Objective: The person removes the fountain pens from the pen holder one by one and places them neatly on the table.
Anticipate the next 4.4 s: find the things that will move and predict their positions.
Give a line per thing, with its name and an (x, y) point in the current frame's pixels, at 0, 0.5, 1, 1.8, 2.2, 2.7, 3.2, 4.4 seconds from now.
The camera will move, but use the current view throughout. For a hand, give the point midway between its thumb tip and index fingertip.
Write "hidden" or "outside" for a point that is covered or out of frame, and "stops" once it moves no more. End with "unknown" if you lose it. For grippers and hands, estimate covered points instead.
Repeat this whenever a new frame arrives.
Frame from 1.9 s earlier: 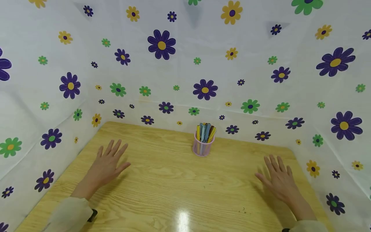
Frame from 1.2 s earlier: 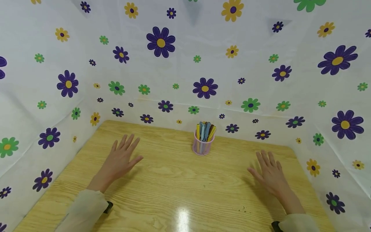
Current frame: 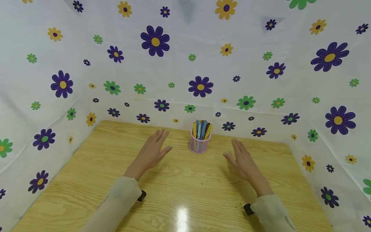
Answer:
pink pen holder: (199, 142) (199, 142) (199, 142) (199, 143) (199, 143) (198, 146) (194, 151) (183, 165)
yellow fountain pen: (208, 134) (208, 134) (208, 134) (208, 134) (208, 134) (206, 136) (203, 140) (193, 154)
left hand: (172, 138) (182, 133) (189, 130) (191, 129) (194, 130) (193, 132) (190, 135) (179, 148)
right hand: (229, 145) (220, 138) (213, 134) (209, 131) (209, 131) (207, 133) (204, 137) (192, 149)

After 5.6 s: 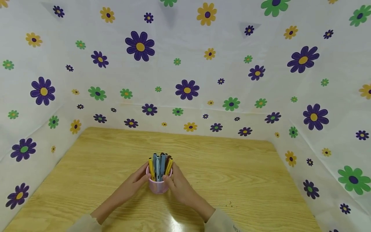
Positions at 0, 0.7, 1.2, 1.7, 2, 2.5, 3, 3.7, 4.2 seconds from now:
yellow fountain pen: (168, 169) (166, 171) (165, 172) (165, 172) (165, 172) (168, 167) (181, 156) (211, 150) (217, 153)
right hand: (167, 165) (164, 169) (167, 165) (167, 166) (169, 164) (174, 157) (189, 147) (218, 139) (224, 141)

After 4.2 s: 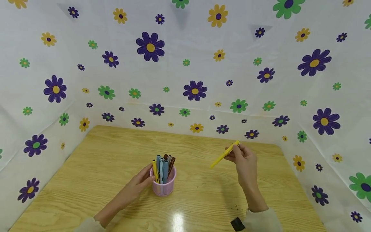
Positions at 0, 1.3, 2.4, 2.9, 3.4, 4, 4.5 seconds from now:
yellow fountain pen: (224, 155) (195, 180) (184, 185) (181, 187) (180, 188) (181, 189) (183, 189)
right hand: (231, 143) (197, 165) (186, 171) (184, 172) (183, 172) (185, 171) (185, 162)

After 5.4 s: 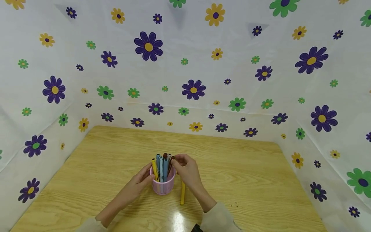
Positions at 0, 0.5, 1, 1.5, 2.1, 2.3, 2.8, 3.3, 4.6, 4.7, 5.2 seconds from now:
dark brown fountain pen: (170, 166) (169, 168) (170, 166) (175, 162) (188, 154) (196, 153) (212, 153) (215, 157) (203, 171) (202, 172) (198, 177)
right hand: (174, 158) (171, 160) (173, 159) (181, 152) (197, 145) (205, 143) (219, 142) (222, 144) (208, 158) (207, 159) (203, 163)

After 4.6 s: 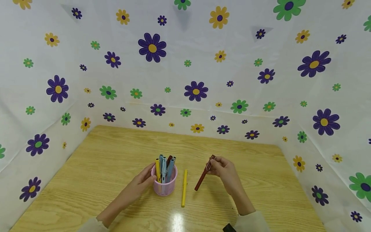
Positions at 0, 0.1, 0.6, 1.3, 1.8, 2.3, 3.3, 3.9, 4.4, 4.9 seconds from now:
dark brown fountain pen: (205, 173) (204, 174) (201, 180) (198, 186) (194, 188) (192, 189) (190, 197) stops
right hand: (210, 159) (209, 160) (205, 165) (201, 168) (197, 170) (195, 171) (194, 171) (188, 166) (179, 162) (171, 162)

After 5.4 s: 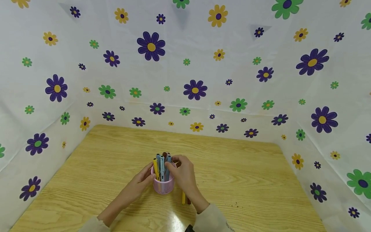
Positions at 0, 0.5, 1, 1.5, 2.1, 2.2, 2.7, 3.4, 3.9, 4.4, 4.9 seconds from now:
blue fountain pen: (168, 170) (174, 165) (186, 155) (204, 152) (215, 156) (216, 157) (219, 162) (216, 168) (210, 174) (205, 179) (201, 183)
right hand: (169, 160) (177, 154) (194, 144) (210, 142) (220, 145) (221, 145) (223, 149) (219, 156) (212, 161) (208, 165) (204, 168)

